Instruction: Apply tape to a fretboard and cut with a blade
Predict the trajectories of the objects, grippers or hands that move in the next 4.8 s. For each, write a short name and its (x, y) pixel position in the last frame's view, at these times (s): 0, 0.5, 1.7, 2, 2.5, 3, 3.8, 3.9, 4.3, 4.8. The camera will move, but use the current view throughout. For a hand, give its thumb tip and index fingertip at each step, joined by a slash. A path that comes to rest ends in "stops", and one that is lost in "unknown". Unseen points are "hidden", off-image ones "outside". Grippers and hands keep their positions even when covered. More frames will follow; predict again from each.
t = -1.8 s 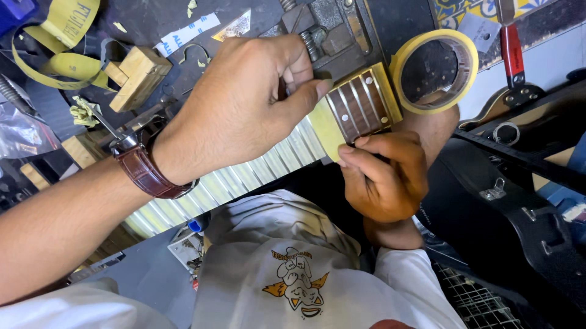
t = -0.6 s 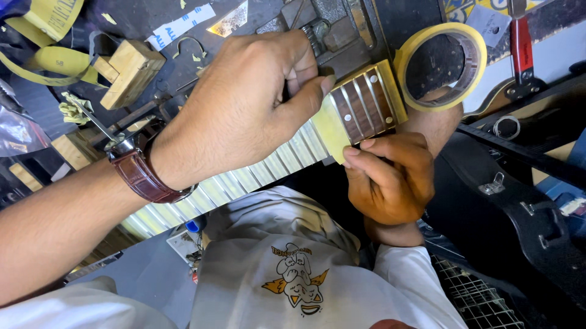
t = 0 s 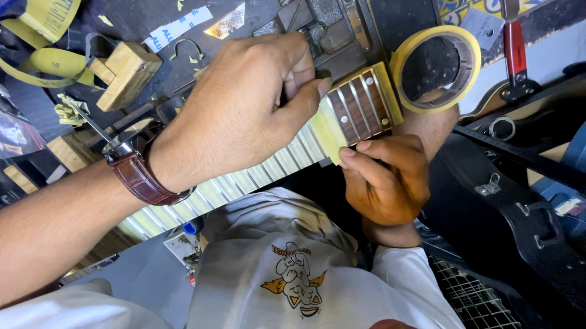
small steel blade: (325, 163) (325, 163) (325, 163) (325, 163) (325, 163) (325, 163) (266, 185) (260, 187) (383, 157) (337, 123)
left hand: (314, 79)/(292, 99) (317, 102)/(290, 85) (237, 188)/(213, 161) (236, 188)/(213, 161) (235, 188)/(211, 164) (233, 190)/(208, 169) (184, 200)/(182, 174) (190, 205)/(181, 177) (300, 198)/(282, 169) (318, 166)/(307, 153)
right hand: (347, 148)/(346, 154) (335, 204)/(343, 150) (531, 199)/(391, 71) (510, 71)/outside (493, 55)/outside (469, 143)/(354, 30) (283, 175)/(274, 179) (284, 185)/(271, 188) (375, 173)/(391, 158) (356, 131)/(352, 119)

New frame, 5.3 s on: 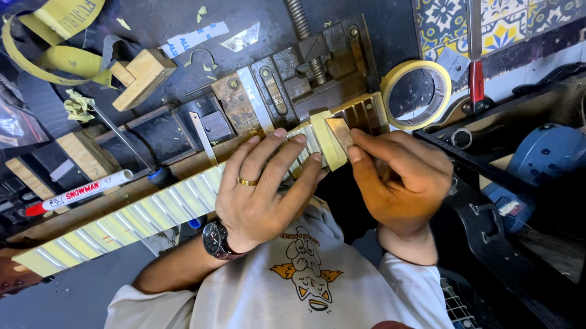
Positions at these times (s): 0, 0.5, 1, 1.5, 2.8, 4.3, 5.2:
small steel blade: (341, 133) (338, 135) (349, 164) (348, 197) (304, 209) (324, 165) (324, 165)
strip of yellow masking tape: (328, 140) (328, 140) (328, 140) (328, 140) (316, 65) (252, 145) (259, 150)
left hand: (325, 170)/(317, 160) (317, 162)/(321, 160) (324, 162)/(322, 159) (325, 168)/(321, 163) (306, 117)/(318, 121) (233, 184)/(236, 176) (233, 182)/(237, 173)
right hand: (354, 142)/(355, 132) (354, 144)/(348, 143) (373, 174)/(357, 172) (367, 208)/(355, 201) (314, 218)/(311, 209) (344, 162)/(332, 152) (307, 182)/(330, 137)

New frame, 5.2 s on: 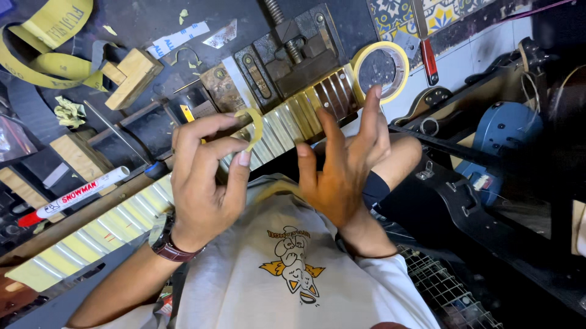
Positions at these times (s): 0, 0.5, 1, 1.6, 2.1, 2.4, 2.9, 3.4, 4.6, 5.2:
strip of yellow masking tape: (257, 125) (253, 130) (287, 158) (327, 155) (324, 112) (323, 109) stops
left hand: (240, 149)/(242, 142) (233, 154)/(239, 148) (249, 172)/(269, 172) (291, 168)/(308, 161) (316, 90)/(327, 76) (310, 82)/(319, 71) (306, 83)/(318, 71) (307, 85)/(318, 71) (311, 91)/(309, 81) (323, 149)/(329, 127)
right hand: (304, 145)/(318, 109) (307, 122)/(311, 86) (293, 149)/(294, 131) (342, 156)/(339, 149) (338, 126)/(336, 131) (342, 122)/(337, 123) (341, 125)/(338, 123) (339, 126)/(337, 125) (347, 132)/(342, 134) (360, 141)/(358, 139)

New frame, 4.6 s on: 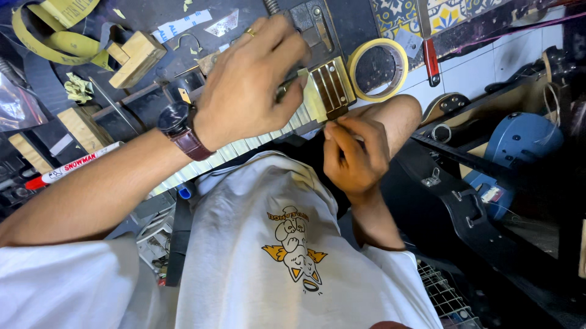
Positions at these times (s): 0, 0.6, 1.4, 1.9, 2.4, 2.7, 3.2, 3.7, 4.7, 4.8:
small steel blade: (307, 128) (307, 128) (307, 128) (307, 128) (307, 128) (307, 128) (307, 128) (283, 138) (247, 154) (245, 152)
left hand: (298, 78)/(296, 67) (308, 138)/(316, 116) (272, 140)/(252, 111) (279, 135)/(254, 108) (279, 135)/(255, 107) (277, 136)/(255, 109) (279, 137)/(258, 108) (286, 143)/(254, 107) (204, 194)/(179, 157) (214, 189)/(188, 156)
right hand: (335, 123)/(329, 124) (349, 133)/(347, 131) (412, 125)/(363, 72) (399, 69)/(345, 4) (394, 65)/(344, 4) (400, 86)/(348, 21) (393, 140)/(355, 78) (301, 167)/(298, 158) (265, 157)/(258, 146) (261, 152)/(252, 146)

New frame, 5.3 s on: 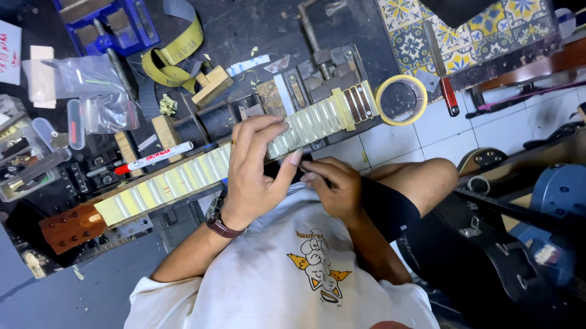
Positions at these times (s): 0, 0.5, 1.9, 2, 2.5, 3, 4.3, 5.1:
small steel blade: (302, 165) (389, 150) (344, 95) (343, 94) (355, 120) (362, 162) (383, 178) (302, 158)
strip of yellow masking tape: (343, 110) (343, 110) (343, 110) (343, 110) (343, 110) (343, 110) (326, 46) (315, 82)
left hand: (298, 150)/(289, 125) (331, 139)/(325, 117) (333, 123)/(339, 115) (333, 123)/(339, 115) (336, 124)/(339, 115) (341, 118)/(346, 123) (321, 62)/(327, 70) (303, 78)/(311, 77)
right hand: (311, 171)/(303, 164) (382, 159)/(393, 139) (357, 107)/(351, 97) (357, 105)/(350, 98) (373, 133)/(361, 124) (378, 172)/(368, 163) (393, 185)/(390, 177) (310, 171)/(310, 163)

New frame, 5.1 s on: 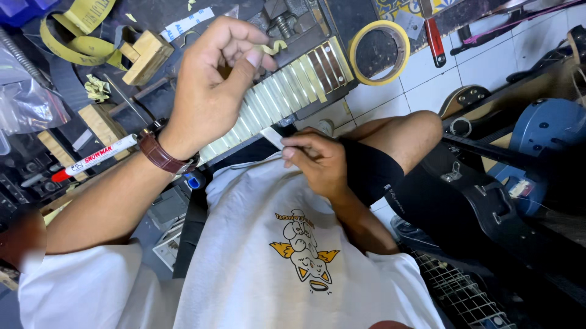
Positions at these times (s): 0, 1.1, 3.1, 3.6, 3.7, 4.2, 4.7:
roll of yellow masking tape: (378, 53) (378, 53) (378, 53) (378, 53) (378, 53) (378, 53) (398, 50)
strip of yellow masking tape: (274, 48) (277, 129) hidden hidden hidden hidden hidden
left hand: (257, 47)/(267, 44) (257, 136)/(264, 132) (196, 33)/(188, 43) (195, 39)/(201, 47) (201, 45)/(197, 43) (172, 54)/(184, 55) (224, 49)/(221, 40)
right hand: (285, 151)/(284, 142) (326, 137)/(329, 117) unknown

